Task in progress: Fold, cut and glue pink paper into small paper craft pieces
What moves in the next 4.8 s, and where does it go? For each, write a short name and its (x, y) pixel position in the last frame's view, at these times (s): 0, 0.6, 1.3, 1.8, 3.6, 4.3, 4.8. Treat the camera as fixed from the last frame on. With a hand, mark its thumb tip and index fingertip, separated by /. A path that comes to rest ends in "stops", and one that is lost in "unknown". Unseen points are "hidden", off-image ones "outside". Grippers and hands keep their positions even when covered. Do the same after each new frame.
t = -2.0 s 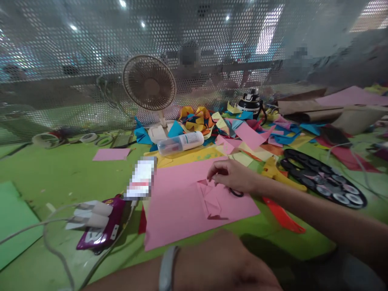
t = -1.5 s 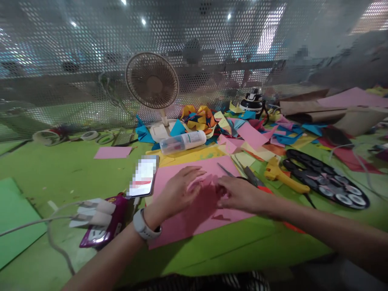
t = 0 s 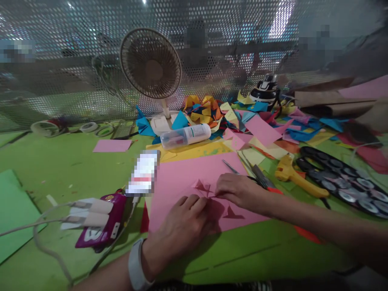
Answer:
left hand: (216, 226)/(208, 219) (207, 225)/(205, 220) (220, 226)/(214, 198) (220, 224)/(212, 197) (218, 223)/(214, 206) (217, 222)/(214, 208) (218, 222)/(213, 210)
right hand: (218, 195)/(217, 199) (223, 207)/(222, 205) (227, 197)/(219, 200) (222, 205)/(219, 197) (234, 206)/(226, 203) (217, 195)/(228, 198) (219, 197)/(227, 197)

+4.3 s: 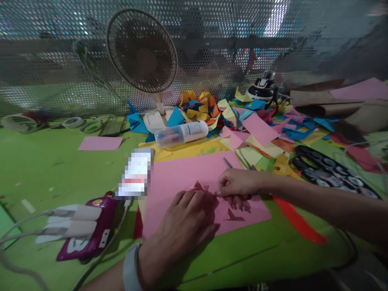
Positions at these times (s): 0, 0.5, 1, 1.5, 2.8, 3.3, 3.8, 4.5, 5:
folded pink paper piece: (213, 198) (213, 197) (211, 199) (211, 198) (211, 196) (210, 198) (211, 197) (207, 201) (200, 186)
left hand: (216, 225)/(213, 210) (217, 225)/(211, 212) (217, 228)/(212, 213) (218, 228)/(214, 214) (219, 222)/(215, 213) (219, 224)/(215, 214) (219, 225)/(217, 214) (192, 203)/(193, 186) (182, 185)/(187, 177)
right hand: (215, 197)/(227, 199) (217, 199)/(226, 199) (217, 198)/(227, 198) (216, 196)/(228, 197) (212, 201)/(219, 193) (210, 202)/(217, 195) (217, 200)/(224, 190) (231, 199)/(223, 201) (229, 215)/(220, 219)

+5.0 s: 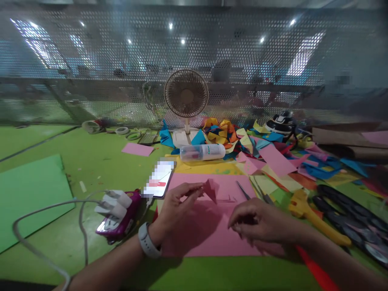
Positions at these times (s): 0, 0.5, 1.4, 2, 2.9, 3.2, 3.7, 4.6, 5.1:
folded pink paper piece: (215, 198) (218, 192) (215, 203) (216, 201) (210, 203) (212, 202) (213, 199) (207, 200) (208, 194)
yellow hot glue gun: (310, 213) (310, 213) (310, 213) (310, 213) (310, 213) (310, 213) (307, 208) (304, 202) (331, 202)
left hand: (200, 193)/(205, 187) (209, 221)/(222, 204) (205, 197)/(208, 198) (201, 197)/(210, 194) (204, 206)/(212, 195) (204, 208)/(211, 194) (203, 207)/(215, 193) (184, 207)/(191, 202) (195, 198)/(197, 198)
right hand: (238, 231)/(229, 234) (235, 199)/(226, 195) (220, 232)/(222, 236) (241, 197)/(233, 192) (300, 220)/(294, 221) (276, 205)/(279, 209) (262, 194)/(266, 197) (313, 220)/(312, 213) (333, 214)/(336, 208)

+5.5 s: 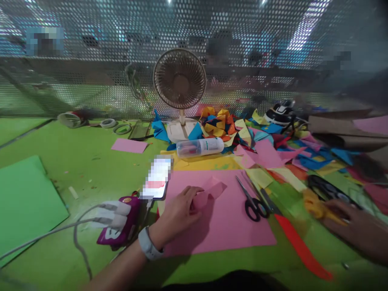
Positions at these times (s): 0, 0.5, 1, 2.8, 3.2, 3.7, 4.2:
folded pink paper piece: (208, 192) (216, 190) (202, 197) (202, 197) (202, 197) hidden hidden
yellow hot glue gun: (320, 209) (308, 210) (325, 218) (326, 197) (338, 202) (331, 204) (323, 210)
pale yellow paper strip: hidden (259, 178) (235, 210) (296, 183) stops
left hand: (201, 211)/(206, 191) (216, 209)/(214, 184) (240, 192)/(234, 205) (256, 192)/(256, 189) (243, 185)/(241, 185) (254, 182)/(252, 178) (246, 187)/(246, 187)
right hand: (326, 211)/(331, 208) (312, 226)/(301, 201) (299, 228)/(284, 200) (274, 199)/(264, 192) (275, 199)/(268, 202) (269, 203)/(262, 199) (265, 209)/(258, 201)

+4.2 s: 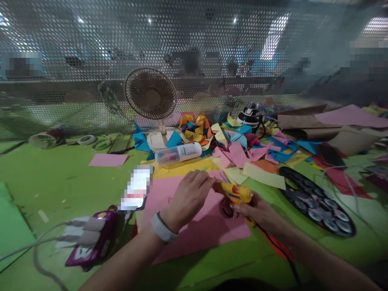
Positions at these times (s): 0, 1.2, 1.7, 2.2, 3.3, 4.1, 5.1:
yellow hot glue gun: (236, 194) (225, 178) (213, 183) (192, 188) (214, 195) (214, 202) (211, 202)
left hand: (213, 187)/(215, 187) (160, 201)/(166, 195) (138, 242)/(131, 254) (118, 268)/(127, 264) (186, 209)/(182, 194) (179, 193)/(177, 204) (180, 196)/(178, 205)
right hand: (230, 205)/(227, 199) (222, 188)/(219, 185) (210, 193)/(207, 189) (194, 197)/(188, 185) (208, 207)/(211, 203) (205, 213)/(209, 208) (202, 215)/(204, 211)

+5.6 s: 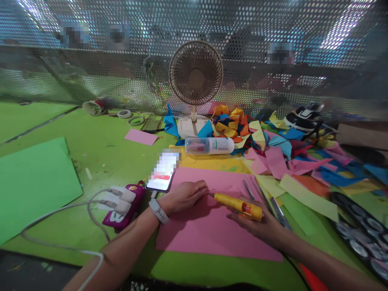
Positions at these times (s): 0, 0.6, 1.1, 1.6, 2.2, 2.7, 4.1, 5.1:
folded pink paper piece: (215, 196) (216, 196) (216, 196) (220, 197) (227, 198) (228, 195) (228, 195) (222, 193)
yellow hot glue gun: (240, 206) (240, 206) (240, 206) (247, 220) (299, 204) (324, 211) hidden hidden
pale yellow paper strip: (309, 197) (309, 197) (309, 197) (309, 197) (309, 197) (309, 197) (315, 168) (278, 155)
right hand: (230, 217)/(229, 212) (229, 217)/(227, 210) (230, 217)/(226, 208) (238, 231)/(241, 224) (303, 213)/(304, 200) (327, 224)/(328, 208) (318, 181)/(313, 165) (274, 181)/(273, 178)

